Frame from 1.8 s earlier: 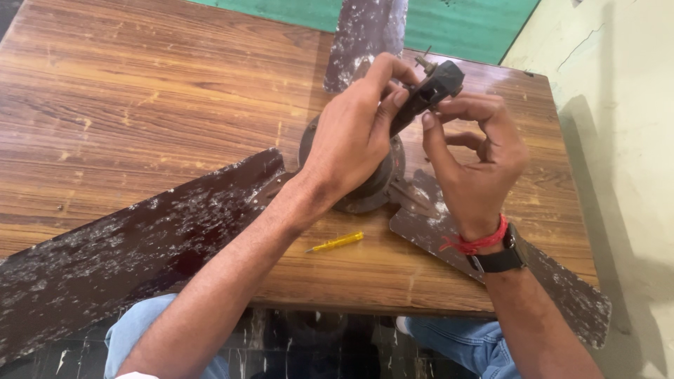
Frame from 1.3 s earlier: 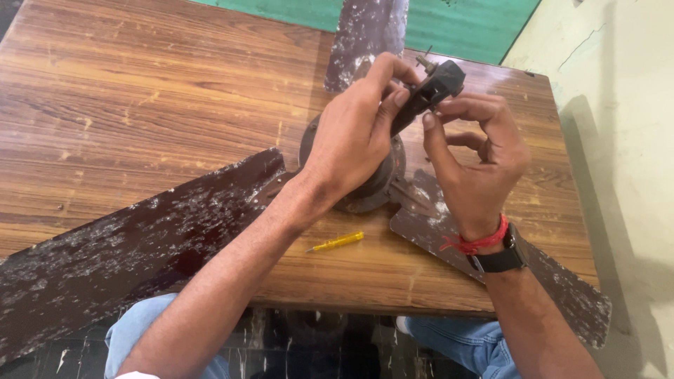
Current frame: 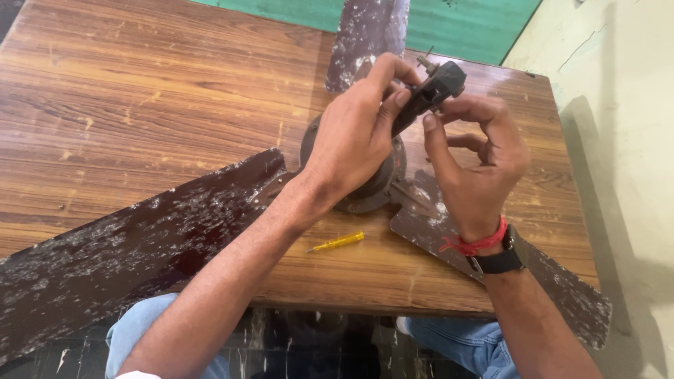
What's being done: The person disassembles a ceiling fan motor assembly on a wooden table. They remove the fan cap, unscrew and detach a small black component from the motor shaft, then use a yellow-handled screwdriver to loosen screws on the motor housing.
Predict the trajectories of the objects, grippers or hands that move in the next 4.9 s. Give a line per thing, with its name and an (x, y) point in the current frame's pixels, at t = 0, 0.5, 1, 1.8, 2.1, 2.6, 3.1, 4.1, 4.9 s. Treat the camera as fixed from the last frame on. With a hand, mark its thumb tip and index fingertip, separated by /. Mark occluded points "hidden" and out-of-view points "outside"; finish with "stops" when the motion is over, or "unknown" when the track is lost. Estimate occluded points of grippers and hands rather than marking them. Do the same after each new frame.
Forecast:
black shackle bracket: (441, 83) (442, 84) (442, 83) (443, 83) (442, 83) (442, 85) (441, 87) (437, 91) (433, 101)
left hand: (406, 95)/(409, 79) (407, 94)/(409, 78) (407, 94)/(409, 78) (408, 94)/(410, 78) (408, 95)/(410, 79) (406, 96)/(410, 82) (405, 98)/(409, 83) (401, 102)/(410, 86) (402, 108)/(414, 90)

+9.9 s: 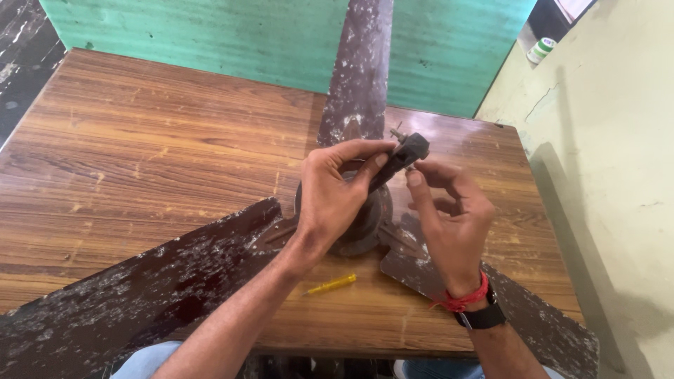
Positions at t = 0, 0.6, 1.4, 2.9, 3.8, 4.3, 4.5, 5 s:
small metal bolt: (411, 168) (410, 170) (411, 170) (411, 171) (410, 168) (410, 170) (410, 172) (426, 175)
right hand: (416, 177)/(418, 165) (413, 180)/(419, 167) (415, 180)/(421, 168) (414, 182)/(422, 165) (417, 176)/(420, 166) (415, 178)/(417, 169) (410, 183)/(420, 169) (438, 184)/(440, 180)

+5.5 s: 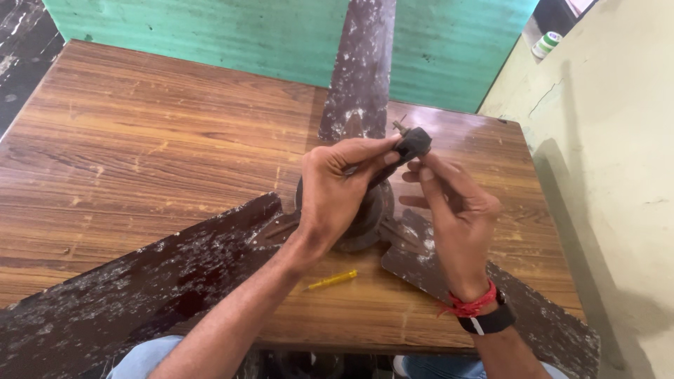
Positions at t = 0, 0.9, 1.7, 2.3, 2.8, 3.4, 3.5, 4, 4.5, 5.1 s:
black shackle bracket: (414, 143) (408, 140) (356, 272) (309, 278) (344, 285) (348, 287) (348, 286) (352, 285) (345, 290) (345, 290)
small metal bolt: (423, 161) (438, 157) (380, 255) (356, 297) hidden hidden hidden hidden hidden hidden
left hand: (390, 157)/(396, 139) (395, 154)/(407, 134) (350, 287)/(359, 273) (298, 293)/(306, 276) (323, 300)/(331, 296) (328, 297)/(337, 288) (328, 295)/(338, 286) (347, 297)/(340, 286) (332, 265)/(334, 252) (373, 184)/(373, 156)
right hand: (424, 177)/(421, 155) (428, 182)/(428, 159) (397, 279)/(387, 264) (362, 306)/(361, 285) (375, 298)/(373, 287) (369, 303)/(369, 286) (369, 303)/(369, 285) (368, 304)/(372, 284) (373, 306)/(377, 282) (370, 304)/(377, 283)

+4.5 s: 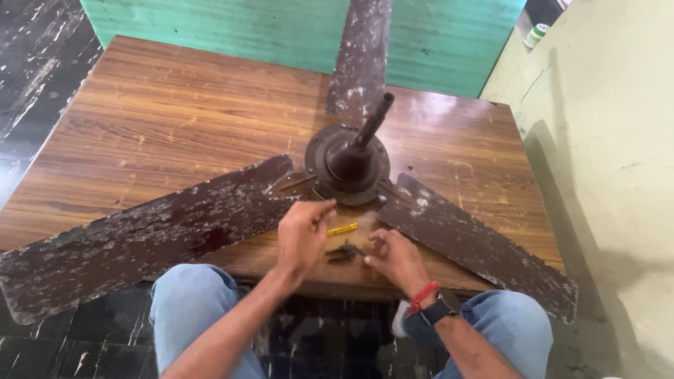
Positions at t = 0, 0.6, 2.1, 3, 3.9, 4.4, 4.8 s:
dark brown cone-shaped fan cap: (351, 158) (360, 162) (391, 101) (205, 134) (186, 154) stops
yellow-handled screwdriver: (341, 230) (341, 230) (341, 230) (341, 230) (337, 228) (371, 191) (416, 135)
left hand: (331, 213)/(333, 202) (365, 148)/(364, 125) (401, 72)/(399, 48) (201, 115)/(184, 101) (152, 159)/(135, 127) (301, 165)/(301, 149) (374, 205)/(375, 175)
right hand: (369, 261)/(373, 241) (365, 258)/(373, 242) (366, 257)/(372, 241) (368, 257)/(375, 242) (355, 231)/(349, 218) (385, 200)/(385, 192) (423, 134)/(426, 125)

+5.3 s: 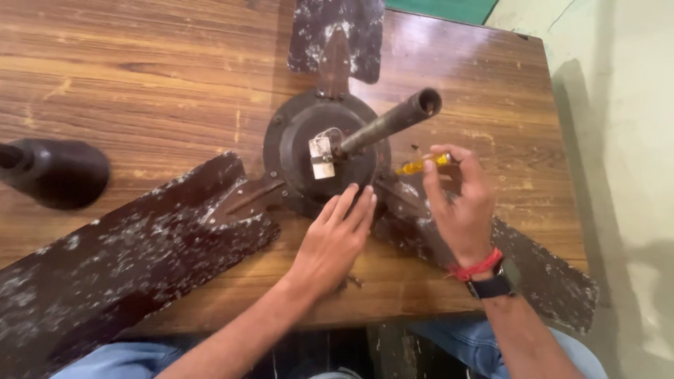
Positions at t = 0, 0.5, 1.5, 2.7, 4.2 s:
yellow-handled screwdriver: (423, 165) (414, 179) (409, 180) (407, 181) (402, 179)
left hand: (354, 232)/(368, 196) (351, 242)/(367, 204) (346, 249)/(369, 208) (351, 244)/(370, 204) (346, 246)/(370, 205)
right hand: (429, 166)/(437, 150) (419, 182)/(429, 168) (409, 188)/(418, 165) (407, 184)/(416, 160) (416, 184)/(423, 171)

